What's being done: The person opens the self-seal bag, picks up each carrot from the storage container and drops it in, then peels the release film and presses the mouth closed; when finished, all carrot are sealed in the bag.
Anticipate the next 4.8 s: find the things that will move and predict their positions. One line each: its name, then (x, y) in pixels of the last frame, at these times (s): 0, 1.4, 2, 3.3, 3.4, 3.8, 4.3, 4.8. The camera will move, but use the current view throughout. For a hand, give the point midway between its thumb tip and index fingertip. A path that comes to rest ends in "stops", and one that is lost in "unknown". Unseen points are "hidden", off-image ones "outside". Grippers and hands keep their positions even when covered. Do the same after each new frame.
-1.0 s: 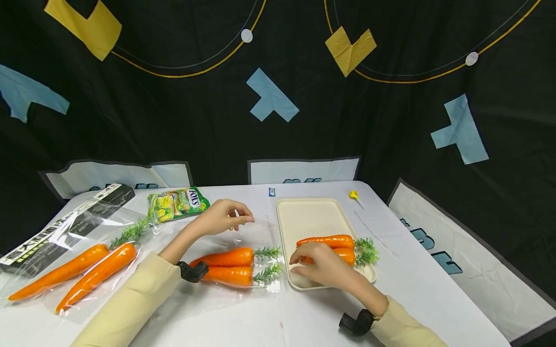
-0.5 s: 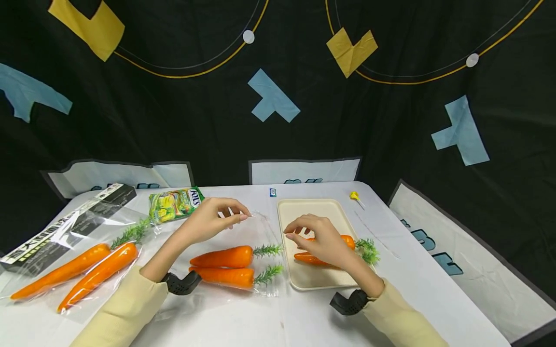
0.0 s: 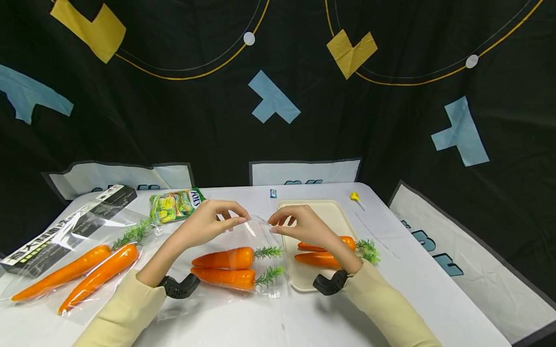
clear self-seal bag with two carrots: (223, 261) (226, 254) (228, 244) (225, 236) (224, 236) (223, 236) stops
thin release film strip: hidden hidden hidden (277, 203) (278, 203) (286, 206) (296, 210) (304, 213)
left hand: (241, 220) (242, 214) (242, 208) (226, 187) (224, 186) (221, 184) (217, 184) (211, 183)
right hand: (264, 227) (269, 200) (261, 203) (283, 202) (285, 203) (297, 210) (311, 215) (325, 215)

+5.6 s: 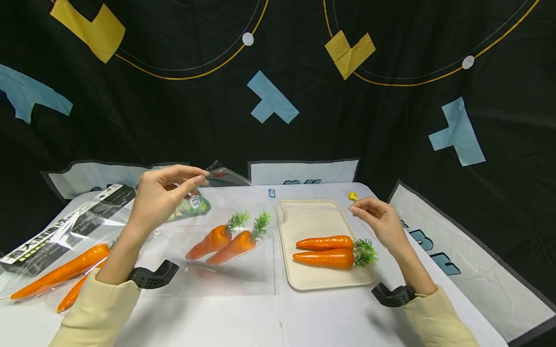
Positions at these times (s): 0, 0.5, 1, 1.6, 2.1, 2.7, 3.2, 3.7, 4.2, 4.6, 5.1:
clear self-seal bag with two carrots: (215, 233) (214, 231) (217, 231) (213, 231) (199, 233) (201, 235) (202, 235) (203, 235) (205, 236) stops
thin release film strip: (314, 208) (323, 207) (328, 208) (340, 210) (373, 212) (390, 209) (396, 207) (383, 228) (377, 238) stops
left hand: (197, 178) (192, 176) (190, 176) (187, 176) (182, 177) (188, 178) (190, 179) (192, 180) (192, 179) (192, 178) (196, 176)
right hand: (345, 210) (356, 211) (364, 212) (374, 214) (388, 216) (403, 208) (411, 206) (393, 228) (383, 240) (384, 240) (386, 236)

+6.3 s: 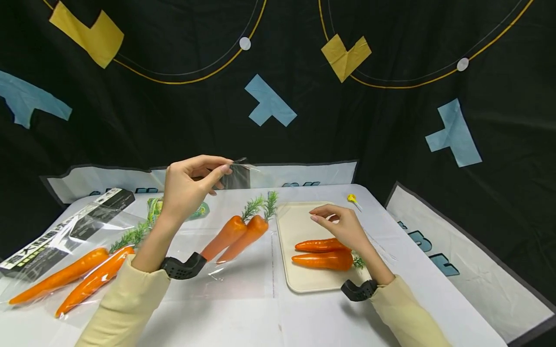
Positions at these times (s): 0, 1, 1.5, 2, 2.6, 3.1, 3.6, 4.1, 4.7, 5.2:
clear self-seal bag with two carrots: (228, 226) (242, 219) (244, 219) (243, 225) (242, 229) (241, 232) (240, 233) (240, 233) (242, 233) (239, 237)
left hand: (223, 166) (218, 171) (198, 179) (193, 187) (191, 192) (187, 195) (186, 194) (190, 193) (197, 200) (189, 201)
right hand: (305, 215) (291, 201) (291, 191) (287, 193) (286, 198) (287, 200) (286, 202) (283, 200) stops

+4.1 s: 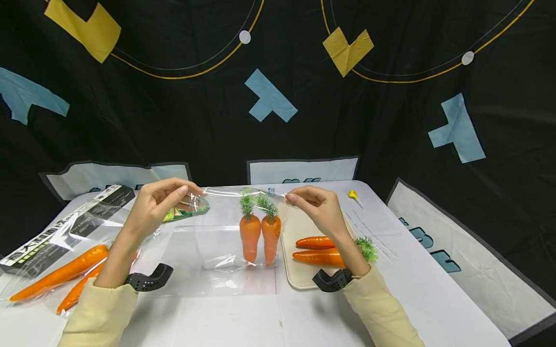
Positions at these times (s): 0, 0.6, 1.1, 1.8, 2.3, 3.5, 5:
clear self-seal bag with two carrots: (241, 230) (242, 230) (240, 234) (227, 225) (189, 233) (174, 239) (171, 249)
left hand: (190, 190) (197, 197) (189, 198) (173, 188) (137, 180) (135, 192) (138, 203)
right hand: (284, 197) (280, 199) (280, 199) (268, 189) (229, 187) (209, 191) (211, 205)

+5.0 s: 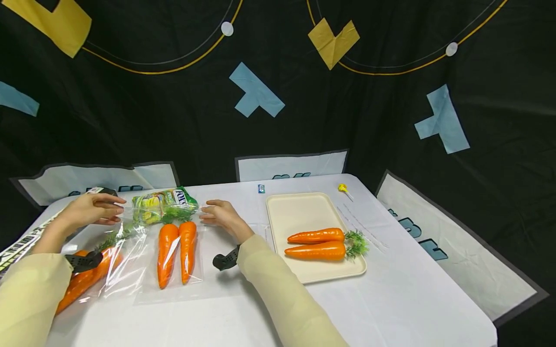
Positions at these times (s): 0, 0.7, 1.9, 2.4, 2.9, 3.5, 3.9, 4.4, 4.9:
empty clear self-seal bag: (208, 261) (208, 261) (208, 261) (209, 265) (210, 265) (212, 261) (213, 259) (214, 258) (221, 258)
left hand: (120, 206) (137, 198) (240, 254) (240, 261) (237, 259) (233, 235) (228, 238) (222, 242) (217, 241)
right hand: (199, 205) (210, 208) (259, 223) (261, 230) (255, 244) (253, 248) (254, 247) (255, 246) (264, 239)

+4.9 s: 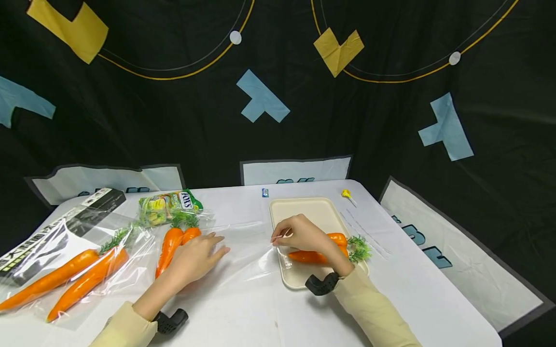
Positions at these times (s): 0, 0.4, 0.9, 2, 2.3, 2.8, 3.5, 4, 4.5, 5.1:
empty clear self-seal bag: (225, 259) (234, 258) (249, 258) (239, 274) (227, 274) (220, 270) (217, 264) (215, 260) stops
left hand: (221, 242) (218, 240) (220, 240) (248, 216) (253, 215) (251, 211) (256, 231) (249, 238) (242, 227) (241, 228)
right hand: (267, 242) (279, 233) (298, 222) (284, 219) (273, 222) (262, 236) (263, 235) (263, 242) (266, 249) (297, 230)

